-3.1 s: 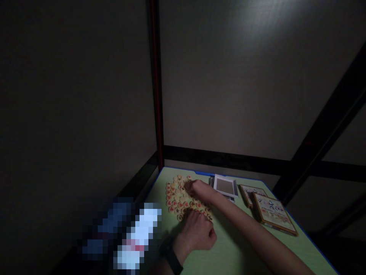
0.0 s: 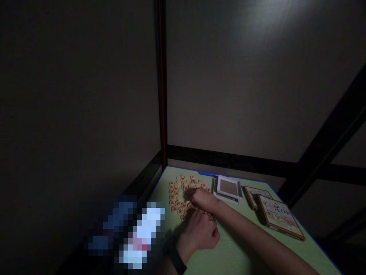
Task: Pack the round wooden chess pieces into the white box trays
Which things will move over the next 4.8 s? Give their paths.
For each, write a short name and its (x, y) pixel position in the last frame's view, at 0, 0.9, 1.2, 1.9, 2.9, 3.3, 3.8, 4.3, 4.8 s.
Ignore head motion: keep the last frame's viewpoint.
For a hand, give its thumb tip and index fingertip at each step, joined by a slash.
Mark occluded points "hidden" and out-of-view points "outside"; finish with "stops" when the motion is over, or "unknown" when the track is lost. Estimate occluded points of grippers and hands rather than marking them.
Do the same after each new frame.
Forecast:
left hand: (215, 232)/(212, 231) (215, 231)/(212, 229) (216, 231)/(213, 228) (205, 211)/(203, 216) (182, 188)/(184, 189) (180, 192)/(181, 195) (186, 191)/(190, 191) (187, 191)/(189, 189) (184, 191)/(184, 195)
right hand: (192, 200)/(188, 204) (181, 198)/(180, 199) (184, 195)/(179, 196) (194, 184)/(190, 188) (190, 187)/(188, 185) (191, 193)/(188, 193) (200, 198)/(196, 197) (198, 193)/(194, 194) (194, 190)/(187, 189)

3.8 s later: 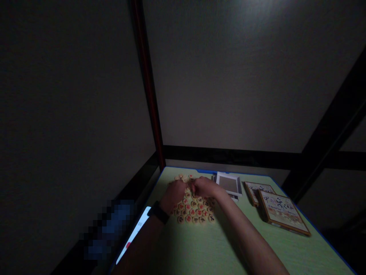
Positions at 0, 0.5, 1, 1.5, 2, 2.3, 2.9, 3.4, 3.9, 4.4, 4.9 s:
right hand: (199, 197)/(194, 196) (196, 192)/(193, 194) (192, 189)/(186, 189) (197, 190)/(190, 193) (201, 182)/(196, 183) (198, 185)/(194, 183) (195, 182)/(191, 177) (186, 190)/(181, 190) (197, 181)/(194, 183) (195, 186)/(191, 186) (195, 187)/(190, 187)

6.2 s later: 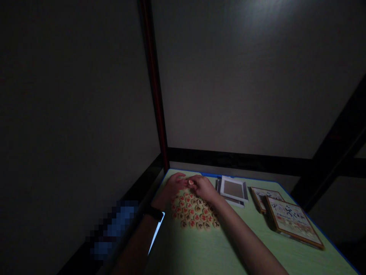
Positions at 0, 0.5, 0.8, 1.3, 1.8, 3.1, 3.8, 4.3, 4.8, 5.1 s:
left hand: (184, 183)/(185, 178) (175, 186)/(179, 189) (174, 187)/(177, 191) (174, 188)/(177, 189) (172, 188)/(176, 190) (184, 183)/(186, 183) (182, 184)/(184, 186) (185, 184)/(188, 185) (187, 182)/(190, 185) (188, 185)/(191, 186)
right hand: (193, 186)/(187, 184) (182, 197)/(181, 192) (182, 192)/(180, 190) (182, 186)/(178, 188) (179, 187)/(176, 187) (192, 187)/(187, 186) (197, 186)/(194, 187) (199, 183)/(196, 185) (196, 191)/(192, 187) (200, 185)/(196, 187)

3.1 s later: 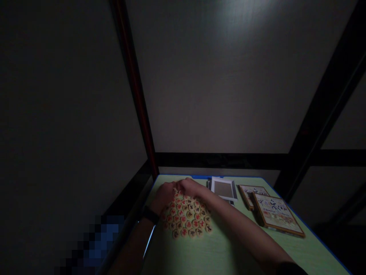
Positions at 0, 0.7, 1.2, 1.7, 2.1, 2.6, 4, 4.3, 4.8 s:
right hand: (183, 192)/(178, 192) (188, 190)/(185, 192) (190, 187)/(188, 189) (187, 196)/(183, 192) (192, 189)/(187, 192) (183, 188)/(180, 188) (180, 185)/(177, 187) (186, 185)/(180, 189) (198, 180)/(193, 182)

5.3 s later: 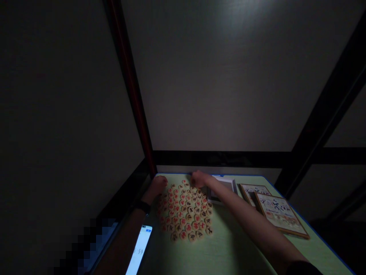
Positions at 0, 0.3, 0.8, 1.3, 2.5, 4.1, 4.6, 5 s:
white box tray: (223, 187) (223, 187) (223, 187) (223, 187) (223, 187) (240, 220) (242, 231) (244, 240)
pile of round wooden chess pieces: (185, 212) (185, 212) (185, 212) (185, 212) (181, 208) (180, 206) (178, 204) (182, 206)
left hand: (163, 182)/(166, 183) (163, 186)/(165, 189) (172, 188)/(176, 191) (180, 189)/(185, 187) (214, 229)/(211, 209) (213, 212)/(213, 197) (210, 198)/(207, 188) (203, 238)/(208, 218)
right hand: (197, 187)/(193, 187) (196, 187)/(193, 187) (182, 182)/(177, 183) (187, 195)/(183, 196) (218, 216)/(212, 219) (260, 244)/(252, 240) unknown

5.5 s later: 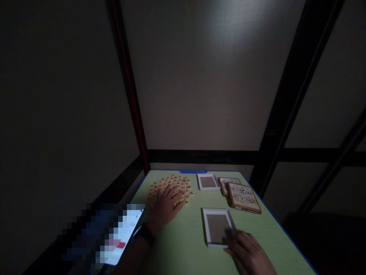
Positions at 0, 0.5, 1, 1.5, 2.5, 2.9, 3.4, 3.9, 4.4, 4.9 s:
white box tray: (219, 228) (220, 227) (220, 228) (211, 233) (216, 245) stops
left hand: (182, 204)/(183, 193) (176, 205)/(174, 192) (175, 194)/(174, 185) (189, 197)/(188, 186) (199, 213)/(197, 221) (201, 219)/(198, 220) (204, 222)/(199, 223) (201, 221)/(198, 224) (202, 223)/(204, 216) (201, 215)/(199, 222)
right hand: (229, 248)/(225, 246) (229, 249)/(225, 245) (230, 248)/(225, 244) (221, 256)/(214, 250) (218, 219)/(217, 213) (188, 181)/(185, 184) (170, 181)/(166, 183) (163, 181)/(161, 183) (156, 184)/(153, 185) (182, 172)/(176, 172)

